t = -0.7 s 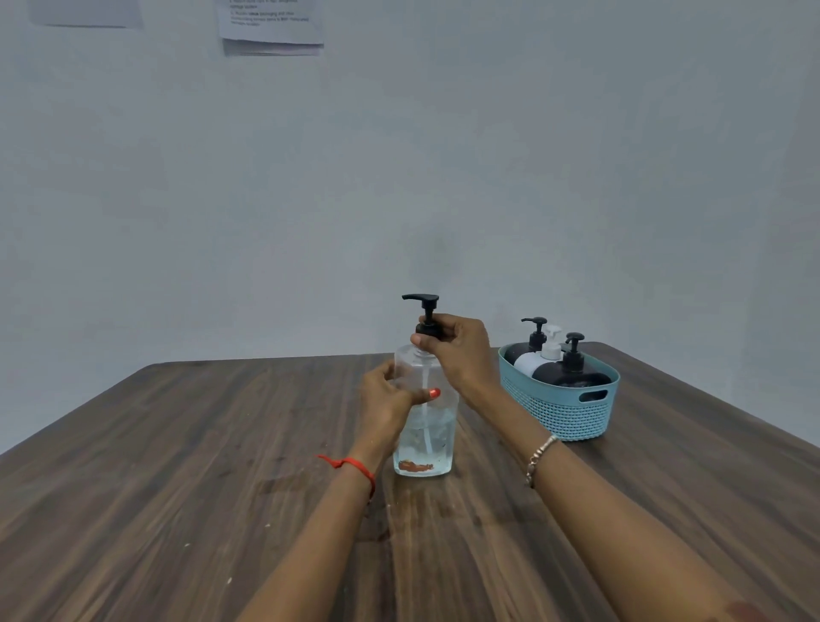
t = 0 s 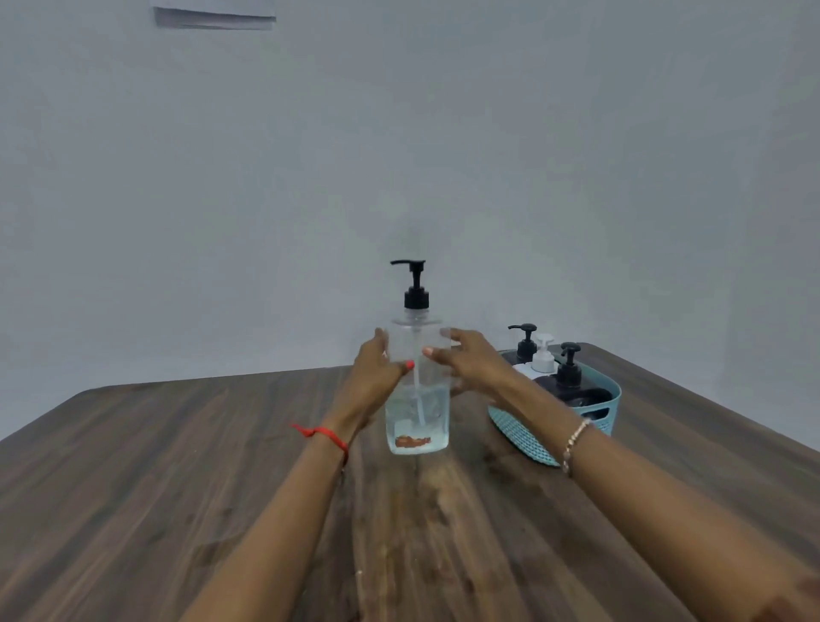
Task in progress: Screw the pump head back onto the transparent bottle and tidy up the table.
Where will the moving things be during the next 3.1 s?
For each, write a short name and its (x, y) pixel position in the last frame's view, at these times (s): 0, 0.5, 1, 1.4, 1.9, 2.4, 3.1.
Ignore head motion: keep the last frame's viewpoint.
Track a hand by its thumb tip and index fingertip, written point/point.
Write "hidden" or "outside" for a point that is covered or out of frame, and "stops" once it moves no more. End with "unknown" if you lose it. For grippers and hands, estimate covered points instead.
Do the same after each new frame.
transparent bottle with black pump: (418, 377) (461, 319) (478, 341) stops
teal basket of pump bottles: (559, 405) (559, 405) (559, 405) (559, 405) (551, 411) (433, 423) (309, 452)
left hand: (419, 358)/(413, 337) (457, 308)/(440, 285) (476, 331)/(456, 309) (489, 315)/(460, 314) (511, 369)/(506, 381) (391, 397)/(417, 400) (262, 426)/(288, 425)
right hand: (422, 349)/(431, 333) (467, 302)/(477, 290) (488, 317)/(499, 314) (528, 301)/(527, 311) (584, 378)/(569, 386) (473, 389)/(457, 385) (356, 422)/(338, 424)

